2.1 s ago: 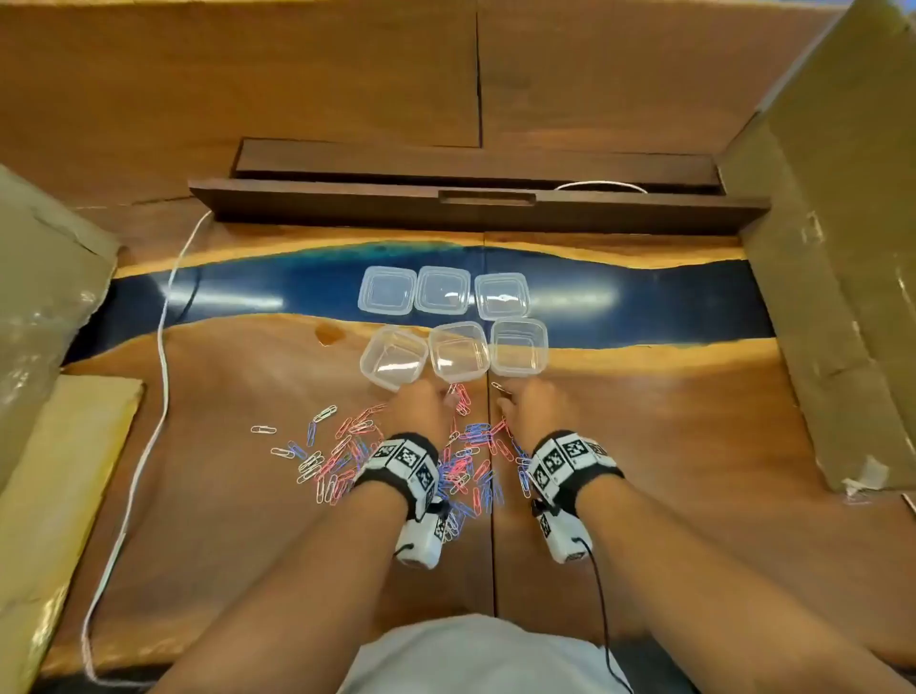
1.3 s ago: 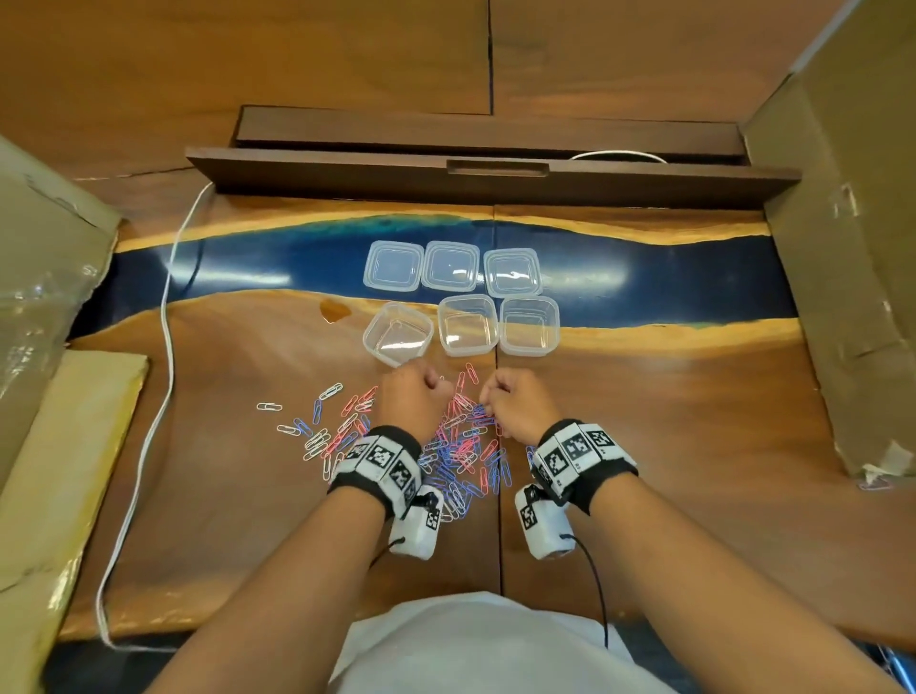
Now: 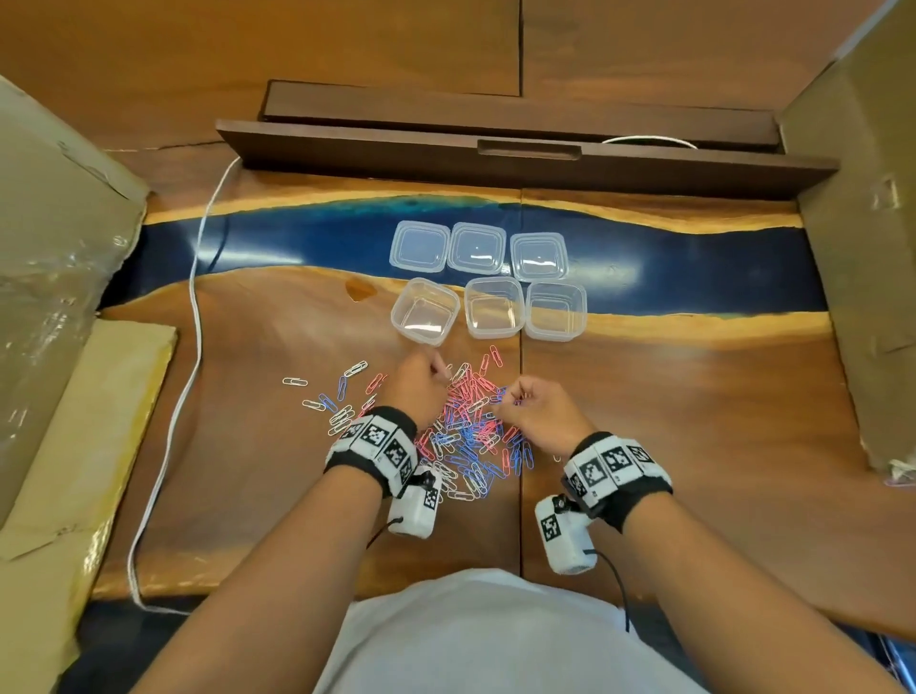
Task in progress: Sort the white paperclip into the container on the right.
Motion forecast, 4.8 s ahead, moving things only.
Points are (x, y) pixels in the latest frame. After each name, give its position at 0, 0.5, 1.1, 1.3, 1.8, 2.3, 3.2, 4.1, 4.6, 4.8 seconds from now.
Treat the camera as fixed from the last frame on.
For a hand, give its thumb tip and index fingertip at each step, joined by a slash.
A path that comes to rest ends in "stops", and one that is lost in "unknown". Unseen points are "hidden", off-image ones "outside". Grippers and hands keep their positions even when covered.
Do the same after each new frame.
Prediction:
bunch of white paperclips: hidden hidden hidden hidden hidden hidden hidden (494, 400) (538, 360) (577, 304)
left hand: (436, 375)/(448, 381) (410, 373)/(413, 387) (429, 384)/(433, 396) (425, 384)/(430, 394) (398, 398)/(413, 387) (431, 379)/(426, 387) (394, 386)/(404, 384) (423, 382)/(414, 394) (476, 355)/(478, 344) (525, 312)/(538, 305)
right hand: (495, 406)/(508, 413) (490, 415)/(491, 413) (510, 424)/(514, 409) (476, 395)/(472, 391) (455, 387)/(456, 391) (503, 420)/(498, 398) (460, 372)/(464, 377) (479, 380)/(479, 384) (529, 350)/(519, 339) (571, 278)/(565, 285)

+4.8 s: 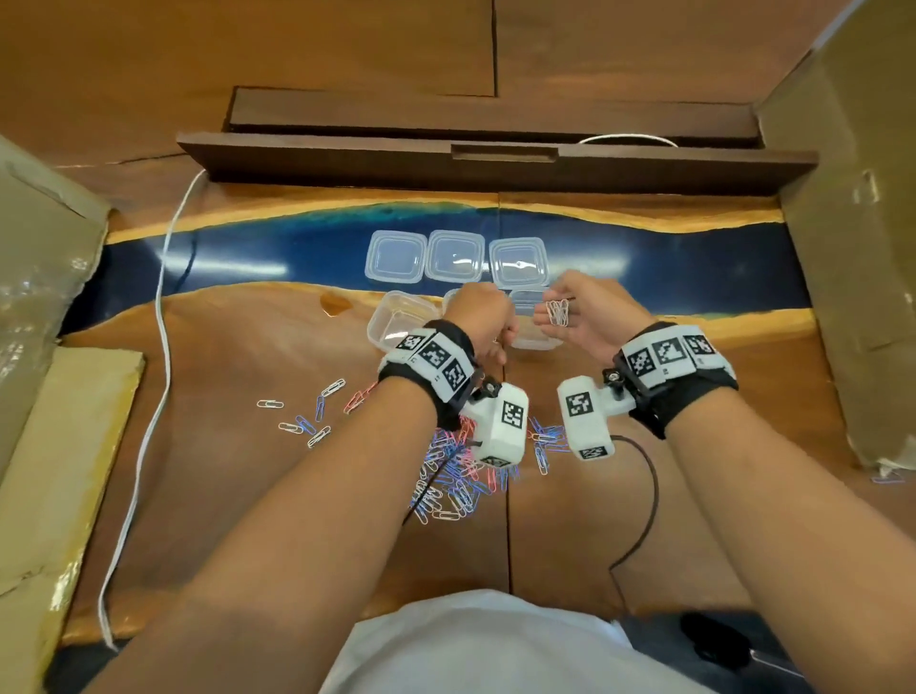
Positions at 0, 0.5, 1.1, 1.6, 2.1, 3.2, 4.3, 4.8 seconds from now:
bunch of white paperclips: (558, 312) (535, 323) stops
bunch of white paperclips: hidden hidden hidden (572, 434) hidden hidden hidden (523, 512)
left hand: (504, 324)/(517, 317) (528, 296)/(529, 296) (460, 443)/(469, 454) (479, 435)/(483, 446) (487, 433)/(486, 435) (485, 431)/(484, 434) (440, 473)/(445, 470) (450, 459)/(451, 466)
right hand: (550, 288)/(545, 295) (562, 309)/(558, 309) (543, 441)/(547, 444) (566, 447)/(557, 442) (538, 474)/(541, 476) (534, 481)/(537, 483) (485, 486)/(492, 491) (509, 496)/(512, 495)

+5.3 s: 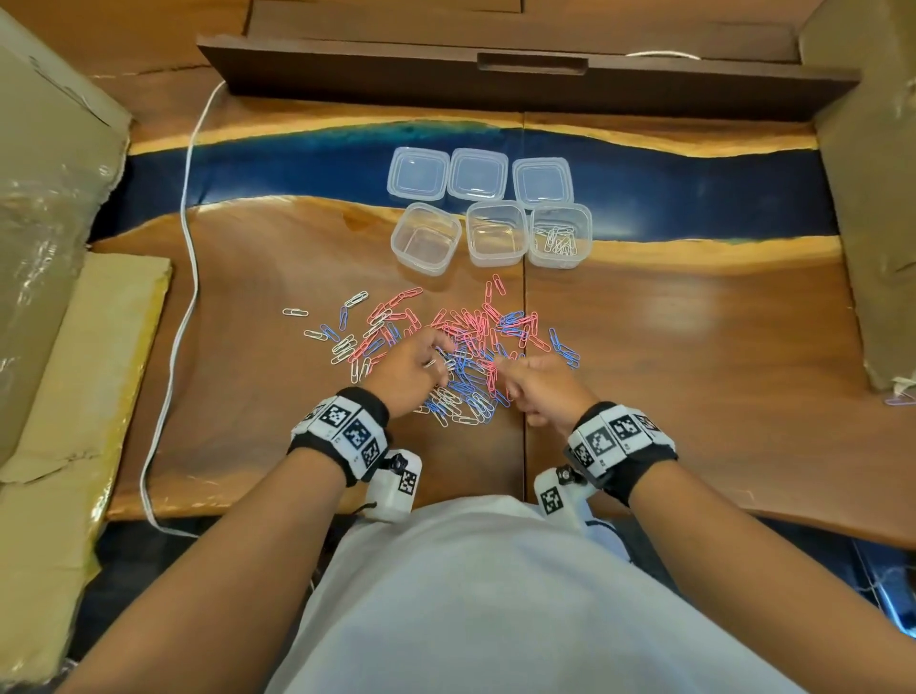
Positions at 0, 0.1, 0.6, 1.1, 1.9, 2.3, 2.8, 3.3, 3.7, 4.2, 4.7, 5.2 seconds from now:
left hand: (436, 366)/(455, 353) (429, 373)/(458, 356) (425, 364)/(417, 378) (431, 376)/(430, 381) (433, 380)/(428, 385) (421, 379)/(414, 379) (424, 383)/(431, 386) (463, 373)/(465, 360) (464, 360)/(463, 367) (457, 370)/(470, 364) (432, 361)/(442, 366) (438, 377)/(435, 390)
right hand: (491, 360)/(512, 392) (485, 358)/(494, 386) (496, 382)/(491, 389) (498, 381)/(495, 391) (503, 379)/(501, 388) (494, 369)/(490, 376) (491, 372)/(487, 378) (487, 377)/(493, 383) (490, 382)/(502, 374) (524, 399)/(534, 380) (491, 401)/(493, 404) (501, 391)/(503, 396)

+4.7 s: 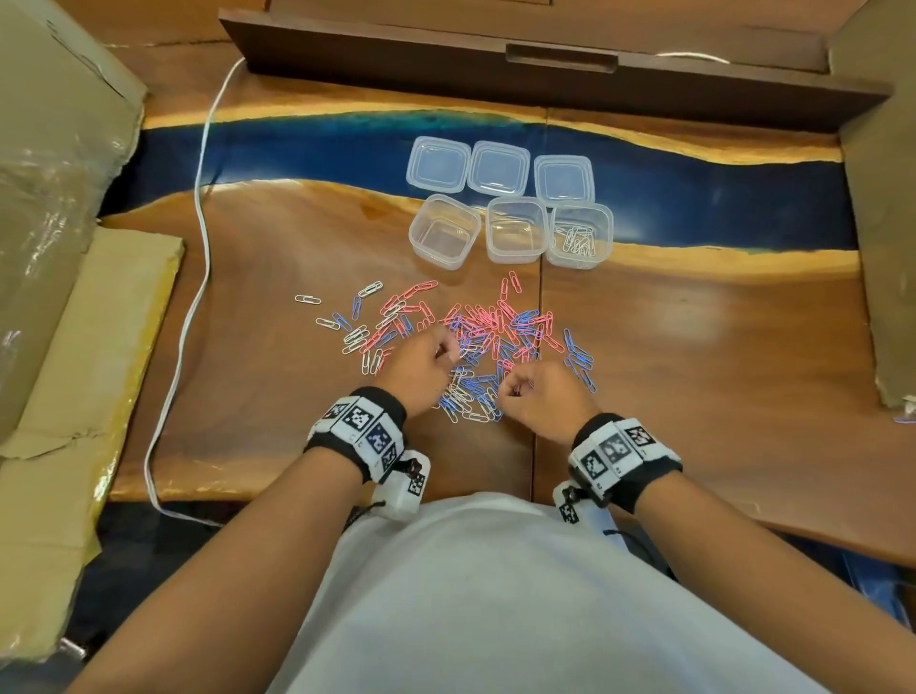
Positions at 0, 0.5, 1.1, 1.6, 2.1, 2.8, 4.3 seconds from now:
bunch of white paperclips: hidden hidden (553, 411) (552, 415) hidden hidden (592, 260)
left hand: (445, 356)/(456, 361) (451, 372)/(448, 386) (494, 389)/(498, 394) (507, 381)/(507, 375) (453, 381)/(447, 393) (481, 415)/(473, 409) (522, 258)/(538, 274)
right hand: (503, 399)/(505, 402) (513, 389)/(516, 395) (539, 398)/(546, 393) (538, 405)/(532, 398) (483, 417)/(493, 413) (527, 412)/(527, 408) (596, 212)/(572, 233)

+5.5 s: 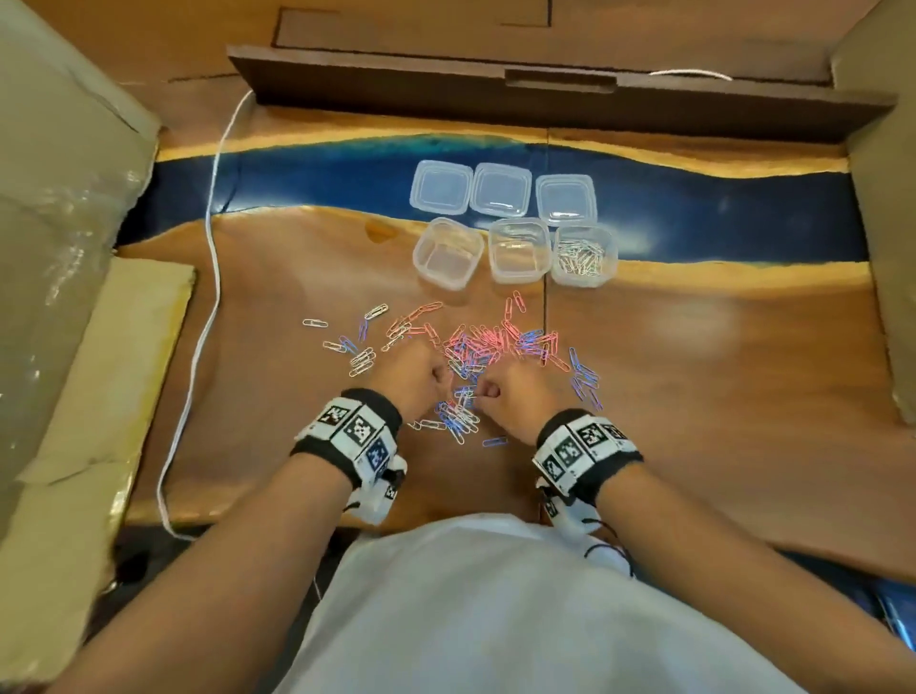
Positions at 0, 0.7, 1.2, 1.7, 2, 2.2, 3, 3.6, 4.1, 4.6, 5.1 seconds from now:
left hand: (439, 391)/(445, 397) (461, 400)/(461, 399) (430, 401)/(429, 398) (419, 409)/(435, 414) (444, 379)/(448, 380) (452, 365)/(456, 351) (455, 360)/(456, 356) (437, 342)/(447, 343) (436, 345)/(439, 328) (403, 326)/(414, 356) (457, 406)/(446, 404)
right hand: (478, 401)/(481, 404) (487, 405)/(492, 395) (469, 396)/(474, 384) (477, 381)/(477, 389) (502, 374)/(513, 376) (512, 376)/(517, 371) (508, 369)/(503, 374) (482, 364)/(489, 366) (475, 347)/(465, 367) (464, 363)/(466, 371) (461, 364)/(480, 381)

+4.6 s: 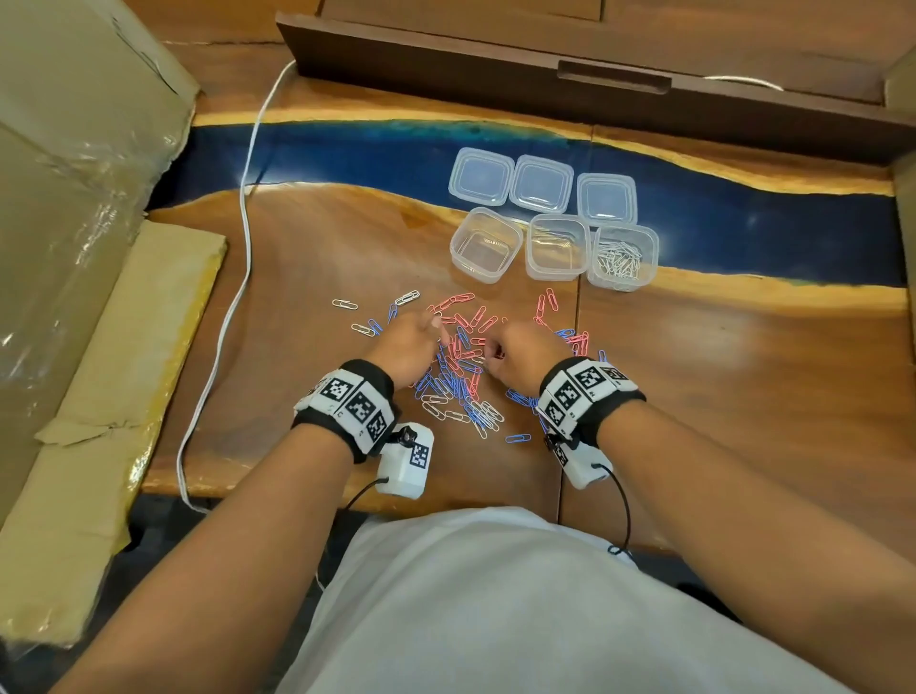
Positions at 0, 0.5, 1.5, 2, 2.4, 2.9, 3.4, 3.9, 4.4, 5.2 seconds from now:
bunch of white paperclips: hidden hidden hidden (553, 418) (537, 413) (529, 429) (520, 446) hidden hidden hidden
left hand: (436, 314)/(446, 346) (484, 399)/(475, 396) (471, 391)/(473, 400) (490, 415)/(489, 413) (429, 408)/(439, 400) (443, 416)/(436, 414) (443, 412)/(443, 416) (424, 408)/(429, 412) (403, 395)/(395, 410) (422, 417)/(414, 422)
right hand: (493, 357)/(494, 365) (491, 357)/(509, 376) (509, 419)/(518, 416) (545, 402)/(547, 396) (535, 404)/(517, 386) (501, 401)/(496, 407) (516, 437)/(514, 434) (484, 425)/(467, 409) (497, 404)/(497, 393) (478, 408)/(487, 417)

